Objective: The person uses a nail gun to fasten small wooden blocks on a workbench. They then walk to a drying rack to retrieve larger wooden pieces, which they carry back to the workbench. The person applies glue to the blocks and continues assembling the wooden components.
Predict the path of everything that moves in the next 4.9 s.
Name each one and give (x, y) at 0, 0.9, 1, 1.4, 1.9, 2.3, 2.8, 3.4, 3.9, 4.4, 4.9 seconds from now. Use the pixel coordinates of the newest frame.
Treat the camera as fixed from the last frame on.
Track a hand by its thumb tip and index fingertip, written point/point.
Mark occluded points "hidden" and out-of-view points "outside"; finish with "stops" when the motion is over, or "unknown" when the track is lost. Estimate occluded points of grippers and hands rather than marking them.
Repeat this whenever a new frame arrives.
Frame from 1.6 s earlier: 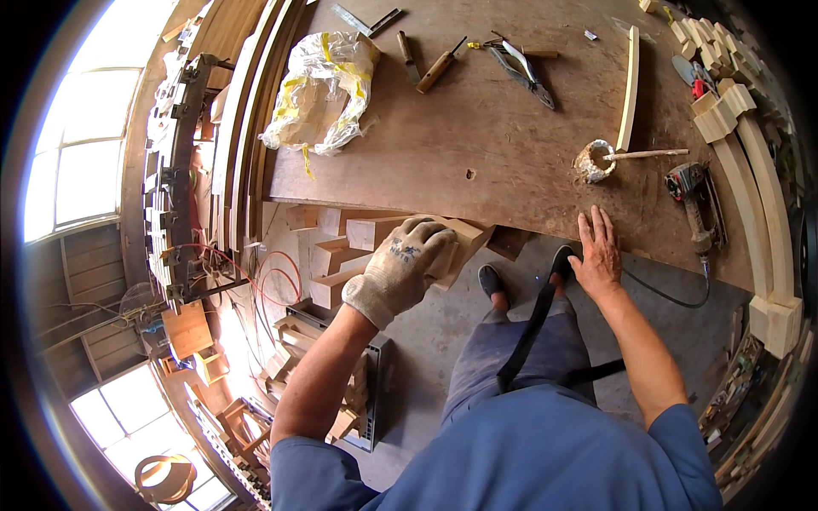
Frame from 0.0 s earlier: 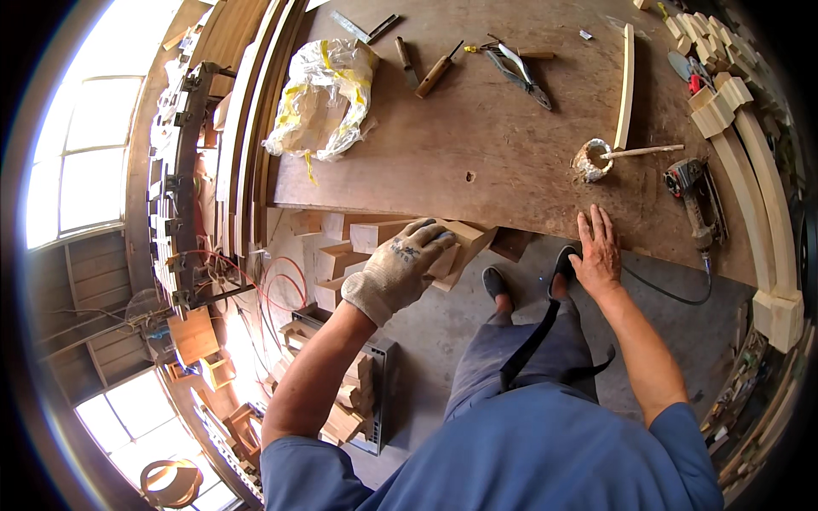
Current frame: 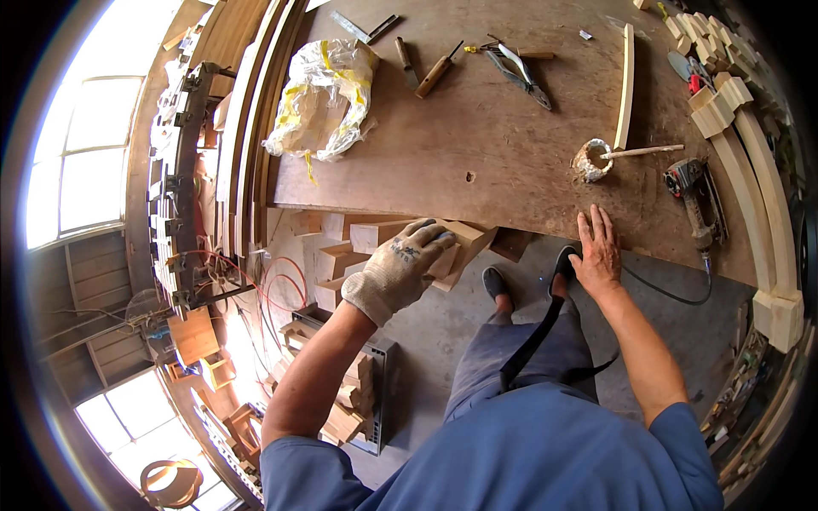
pneumatic nail gun: (693, 198) (693, 198) (693, 198) (693, 198) (693, 198) (693, 198) (693, 198) (685, 231) (580, 299) (563, 303) (537, 295)
right hand: (572, 257)/(580, 214) (573, 256)/(581, 214) (573, 256)/(581, 214) (574, 256)/(582, 213) (572, 257)/(580, 214) (573, 257)/(580, 215) (679, 216)/(698, 191) (673, 253)/(689, 239) (577, 323)/(578, 306) (563, 328)/(564, 313) (539, 326)/(539, 307)

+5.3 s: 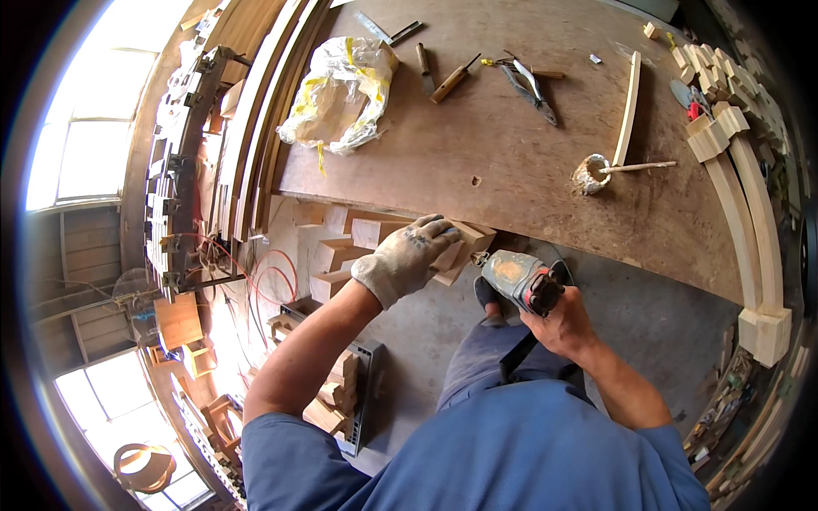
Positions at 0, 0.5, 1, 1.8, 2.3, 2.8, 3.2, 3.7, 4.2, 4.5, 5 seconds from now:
pneumatic nail gun: (520, 282) (510, 274) (509, 274) (503, 287) (502, 288) (502, 288) (506, 291) (620, 257) (605, 271) (594, 277) (584, 284)
left hand: (434, 263)/(459, 234) (439, 263)/(461, 235) (439, 262)/(461, 234) (440, 262)/(461, 235) (441, 263)/(461, 234) (440, 261)/(460, 233) (441, 262)/(461, 235) (452, 273)/(422, 211) (447, 285)/(429, 232) (447, 284)/(429, 230) (426, 274)/(448, 229)
right hand: (520, 314)/(524, 299) (509, 305)/(517, 289) (510, 305)/(518, 286) (510, 319)/(513, 292) (509, 318)/(511, 293) (509, 320)/(512, 292) (513, 321)/(515, 294) (616, 281)/(620, 274) (603, 292)/(608, 285) (594, 301)/(598, 291) (589, 308)/(593, 299)

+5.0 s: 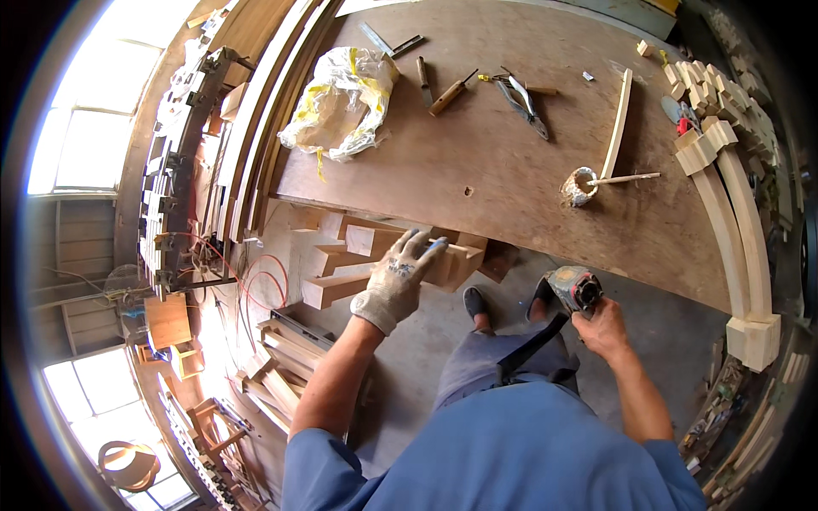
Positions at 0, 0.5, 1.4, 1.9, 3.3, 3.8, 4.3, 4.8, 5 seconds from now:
pneumatic nail gun: (571, 291) (562, 287) (520, 294) (510, 293) (529, 307) (645, 230) (652, 226) stops
wooden leg with block ends: (452, 264) (453, 263) (459, 277) (457, 277) (457, 278) (461, 274) (458, 289) (454, 322) (397, 315)
left hand: (418, 280)/(440, 236) (457, 292)/(422, 234) (444, 294)/(462, 244) (444, 291)/(464, 243) (445, 292)/(463, 244) (449, 291)/(463, 245) (452, 316)/(458, 260) (441, 362)/(418, 289) (376, 370)/(316, 280)
right hand: (576, 315)/(580, 307) (563, 312)/(563, 299) (532, 319)/(533, 308) (522, 318)/(524, 302) (536, 334)/(536, 318) (648, 256)/(658, 237) (560, 295)/(559, 276) (470, 328)/(463, 283) (467, 341)/(456, 305)

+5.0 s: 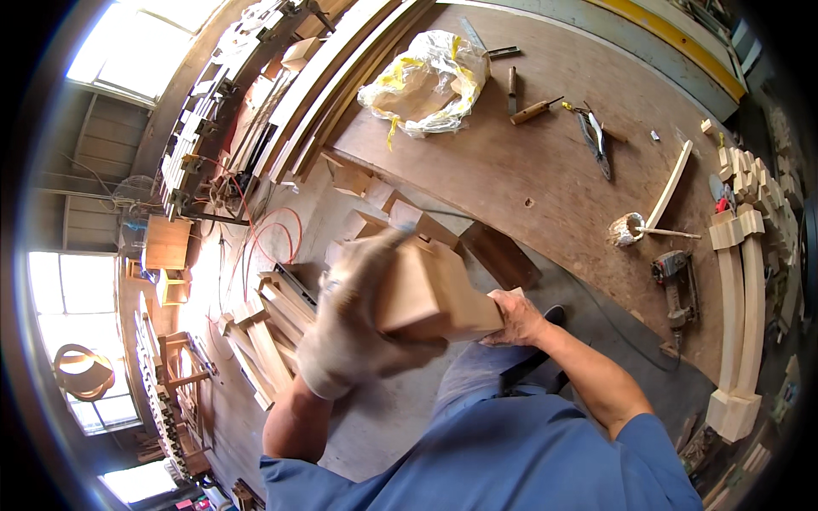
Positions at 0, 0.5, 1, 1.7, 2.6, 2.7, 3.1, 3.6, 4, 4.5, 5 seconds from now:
wooden leg with block ends: (441, 296) (501, 311) (560, 333) (553, 310) (517, 283) (508, 285) (516, 290) (511, 273) (505, 262) stops
left hand: (432, 339)/(408, 230) (437, 278)/(428, 274) (538, 309)/(547, 322) (538, 285)/(545, 294) (487, 233)/(499, 249) (468, 246)/(486, 262) (506, 284)/(488, 256) (511, 244)/(497, 224) (502, 223)/(506, 228) (480, 228)/(477, 220) (483, 259)/(470, 241)
right hand: (485, 343)/(485, 305) (529, 343)/(545, 337) (546, 335)/(555, 341) (547, 297)/(557, 294) (535, 289)/(544, 273) (524, 294)/(535, 278) (529, 302)/(528, 284) (512, 289)/(514, 272) (500, 282)/(508, 268) (517, 290)/(524, 269) (549, 301)/(563, 281)

